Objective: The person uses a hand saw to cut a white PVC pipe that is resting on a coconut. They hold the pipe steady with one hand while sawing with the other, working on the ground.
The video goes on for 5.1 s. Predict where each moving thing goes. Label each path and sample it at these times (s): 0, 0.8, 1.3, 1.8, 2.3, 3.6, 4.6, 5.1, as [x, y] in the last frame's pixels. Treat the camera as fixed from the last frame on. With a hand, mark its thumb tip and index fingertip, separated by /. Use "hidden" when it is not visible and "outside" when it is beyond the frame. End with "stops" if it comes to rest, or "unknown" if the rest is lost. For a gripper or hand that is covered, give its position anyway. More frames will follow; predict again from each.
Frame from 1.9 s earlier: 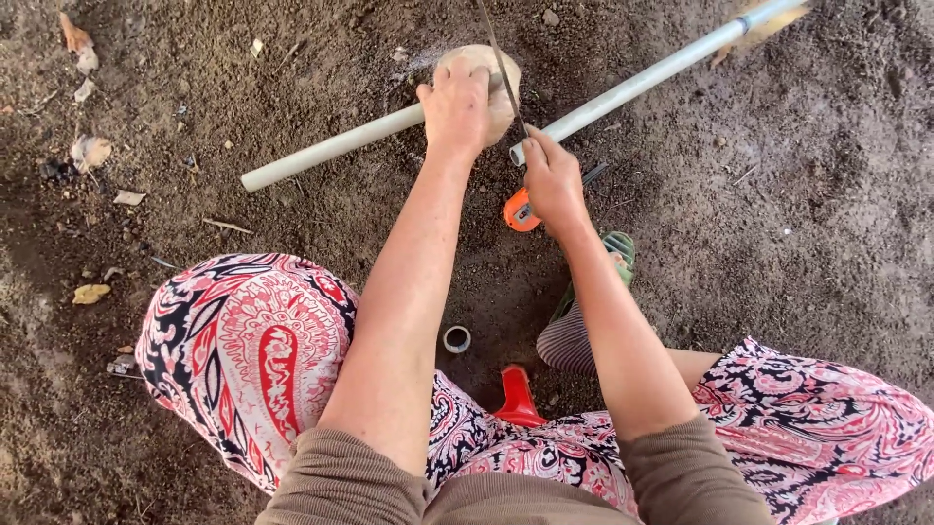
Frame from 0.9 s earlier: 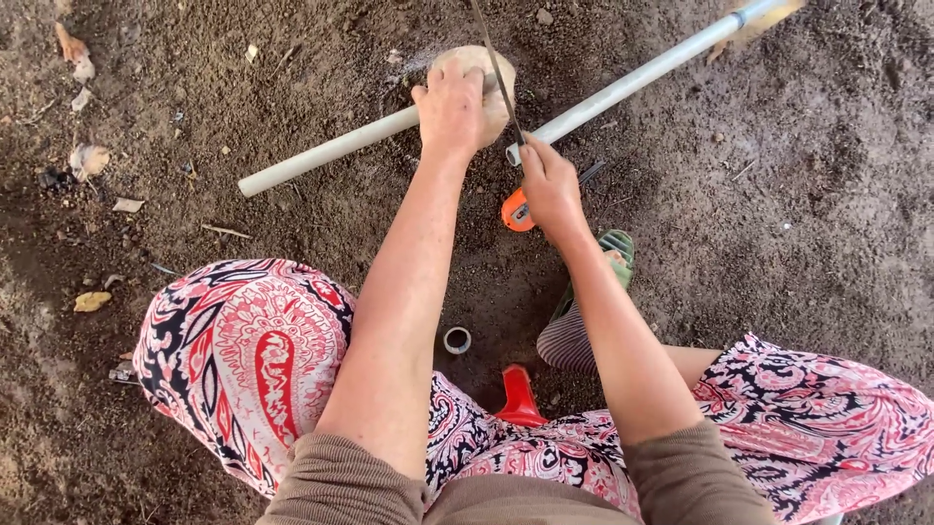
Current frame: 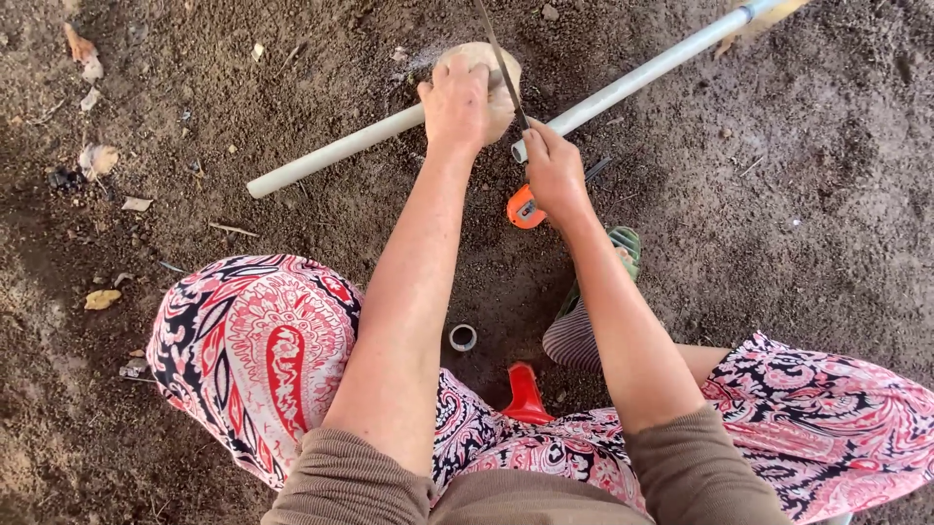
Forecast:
thin hand saw blade: [505, 70] [516, 92] [513, 84] [514, 82] [513, 78] [524, 97] [520, 94] [517, 84]
right hand: [531, 133]/[524, 119] [544, 172]/[541, 155] [542, 159]/[533, 147] [540, 153]/[539, 140] [534, 144]/[529, 128] [552, 176]/[553, 159] [541, 166]/[542, 151] [541, 153]/[536, 141]

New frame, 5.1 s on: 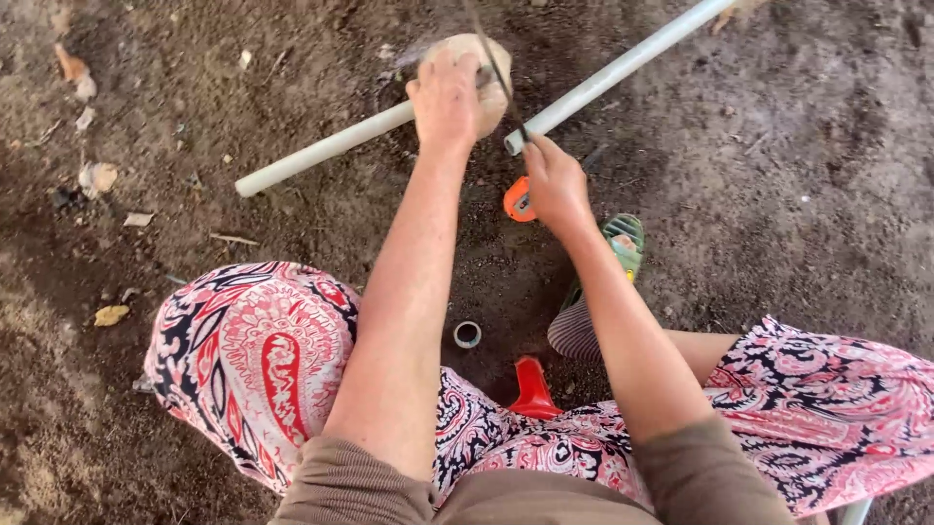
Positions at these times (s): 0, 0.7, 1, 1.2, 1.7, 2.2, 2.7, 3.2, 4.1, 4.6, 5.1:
thin hand saw blade: [501, 76] [497, 81] [489, 59] [502, 89] [506, 95] [498, 72] [633, 123] [534, 135] [508, 120] [488, 121] [507, 116]
short white PVC pipe: [363, 130] [365, 135] [366, 135] [367, 136] [366, 136] [365, 133] [383, 147] [351, 165] [364, 163] [358, 152] [368, 153]
left hand: [498, 87]/[479, 86] [490, 85]/[476, 81] [484, 79]/[474, 83] [494, 86]/[479, 87] [490, 81]/[478, 87] [489, 85]/[481, 87] [497, 113]/[484, 86] [454, 99]/[443, 94] [449, 101]/[434, 103] [440, 94]/[431, 93] [449, 109]/[444, 102]
right hand: [529, 145]/[524, 133] [529, 164]/[526, 147] [517, 125]/[516, 112] [536, 172]/[530, 156] [538, 184]/[532, 167] [528, 151]/[518, 151] [631, 227]/[608, 212] [566, 239]/[554, 217] [543, 198]/[540, 223] [534, 182]/[524, 169] [540, 183]/[531, 167]

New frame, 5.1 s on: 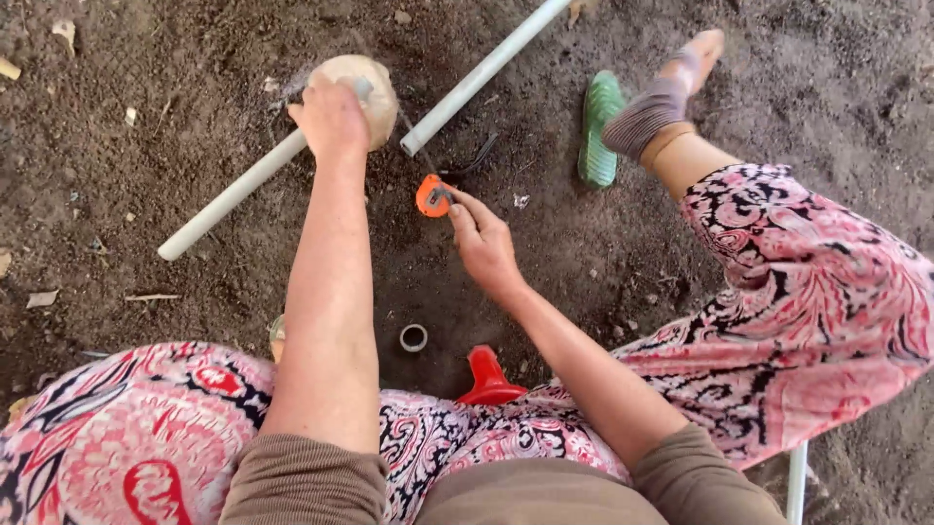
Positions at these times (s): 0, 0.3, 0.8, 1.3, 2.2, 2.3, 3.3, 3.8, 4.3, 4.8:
thin hand saw blade: [413, 134] [410, 155] [392, 108] [364, 94] [330, 40] [335, 51] [336, 58] [340, 62] [341, 65] [347, 70]
short white PVC pipe: [264, 169] [276, 170] [251, 158] [242, 146] stops
left hand: [357, 111]/[350, 102] [369, 98]/[358, 102] [348, 103]/[346, 100] [335, 82]/[333, 80] [328, 80]/[331, 70] [328, 82]/[331, 75] [338, 68]/[332, 84] [339, 79]/[332, 84] [326, 78]/[332, 79] [329, 75]/[332, 78]
right hand: [455, 211]/[446, 189] [461, 241]/[456, 223] [441, 191]/[438, 170] [428, 171]/[420, 158] [384, 115]/[381, 104] [393, 129]/[390, 119] [391, 142]/[390, 126] [395, 144]/[393, 130] [402, 147]/[398, 133] [410, 153]/[404, 140]

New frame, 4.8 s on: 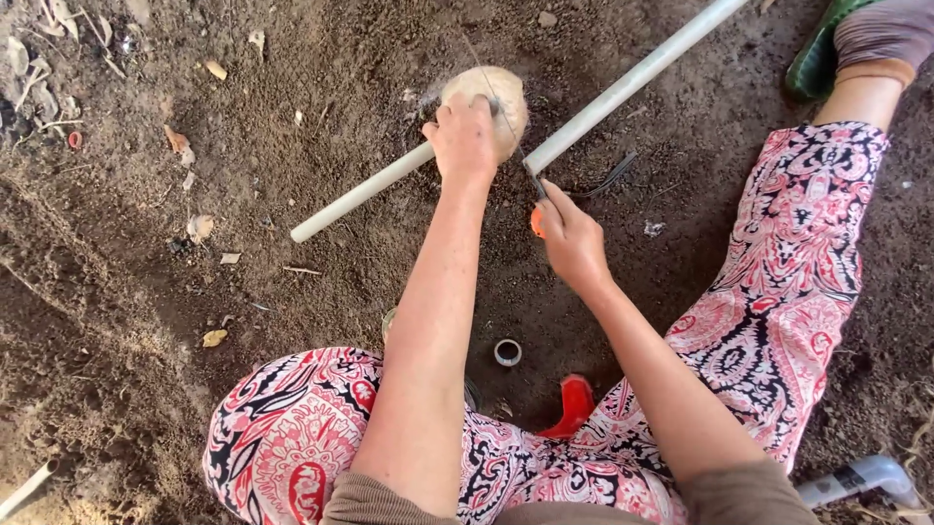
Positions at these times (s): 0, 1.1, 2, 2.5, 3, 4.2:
thin hand saw blade: [504, 114] [505, 114] [514, 131] [509, 133] [510, 135] [486, 84]
right hand: [551, 203]/[546, 184] [545, 199]/[542, 178] [560, 222]/[557, 201] [549, 220]/[547, 199] [548, 221]/[552, 194] [523, 172]/[528, 149]

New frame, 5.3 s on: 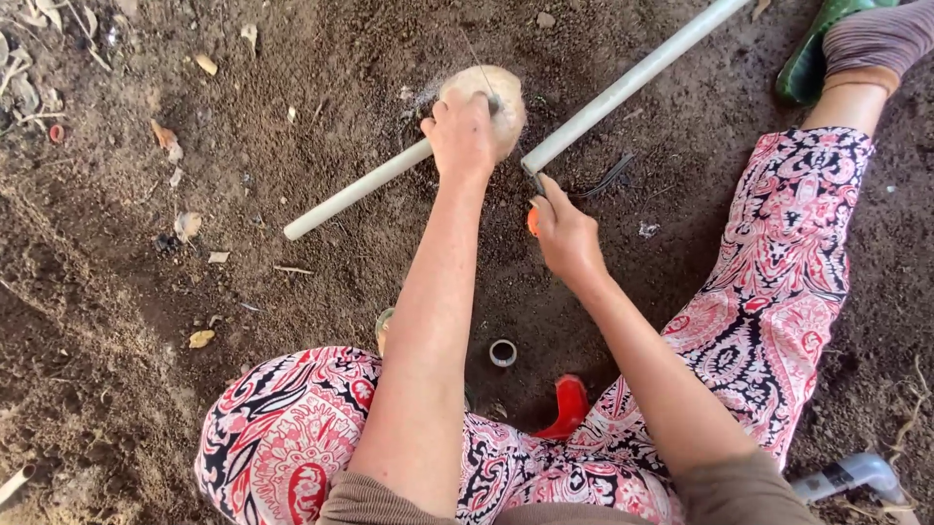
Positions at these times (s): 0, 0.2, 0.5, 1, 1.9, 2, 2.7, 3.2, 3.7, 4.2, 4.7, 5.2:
thin hand saw blade: [502, 111] [502, 109] [505, 118] [509, 126] [502, 105] [509, 134] [492, 88] [486, 77] [491, 79] [489, 79] [493, 86] [496, 102]
right hand: [540, 200]/[542, 178] [539, 193]/[543, 171] [544, 206]/[544, 180] [548, 217]/[553, 189] [534, 199]/[537, 174] [544, 224]/[551, 194] [524, 172]/[526, 151] [519, 155]/[521, 134] [525, 166]/[529, 143] [520, 162]/[527, 139] [525, 169]/[530, 148] [532, 184]/[523, 167]

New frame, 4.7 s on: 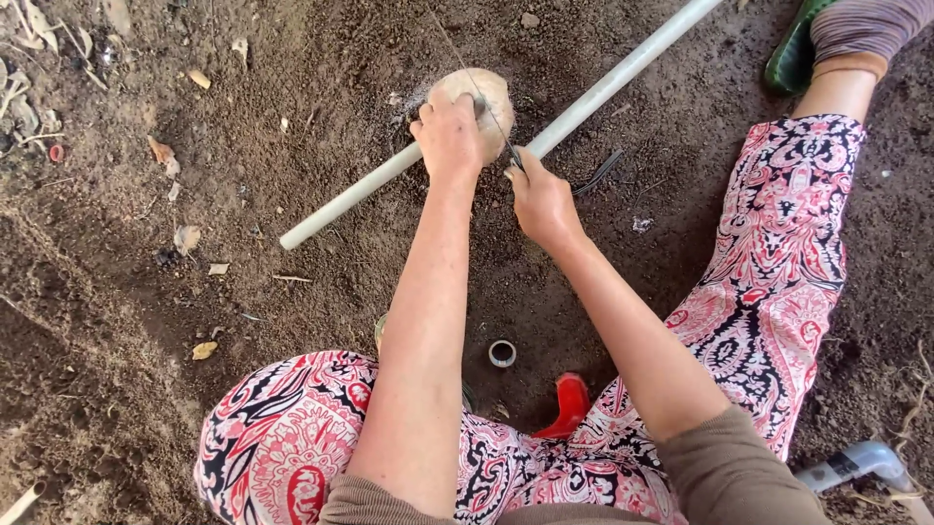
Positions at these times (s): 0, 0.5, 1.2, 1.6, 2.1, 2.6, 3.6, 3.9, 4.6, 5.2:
thin hand saw blade: [477, 90] [481, 105] [488, 116] [492, 125] [496, 133] [494, 134] [490, 138] [493, 143] [463, 95] [455, 81]
left hand: [481, 105]/[470, 117] [475, 114]/[469, 121] [474, 112]/[466, 121] [480, 117]/[468, 121] [471, 125]/[468, 124] [474, 117]/[468, 123] [461, 121]/[463, 124] [464, 120]/[464, 122] [471, 130]/[463, 123] [473, 123]/[466, 121]
right hand: [512, 170]/[517, 149] [520, 185]/[511, 168] [525, 197]/[531, 176] [533, 210]/[538, 189] [527, 214]/[539, 194] [525, 216]/[528, 197] [537, 221]/[535, 196] [536, 226]/[535, 201] [507, 177]/[510, 158] [498, 165]/[501, 146]

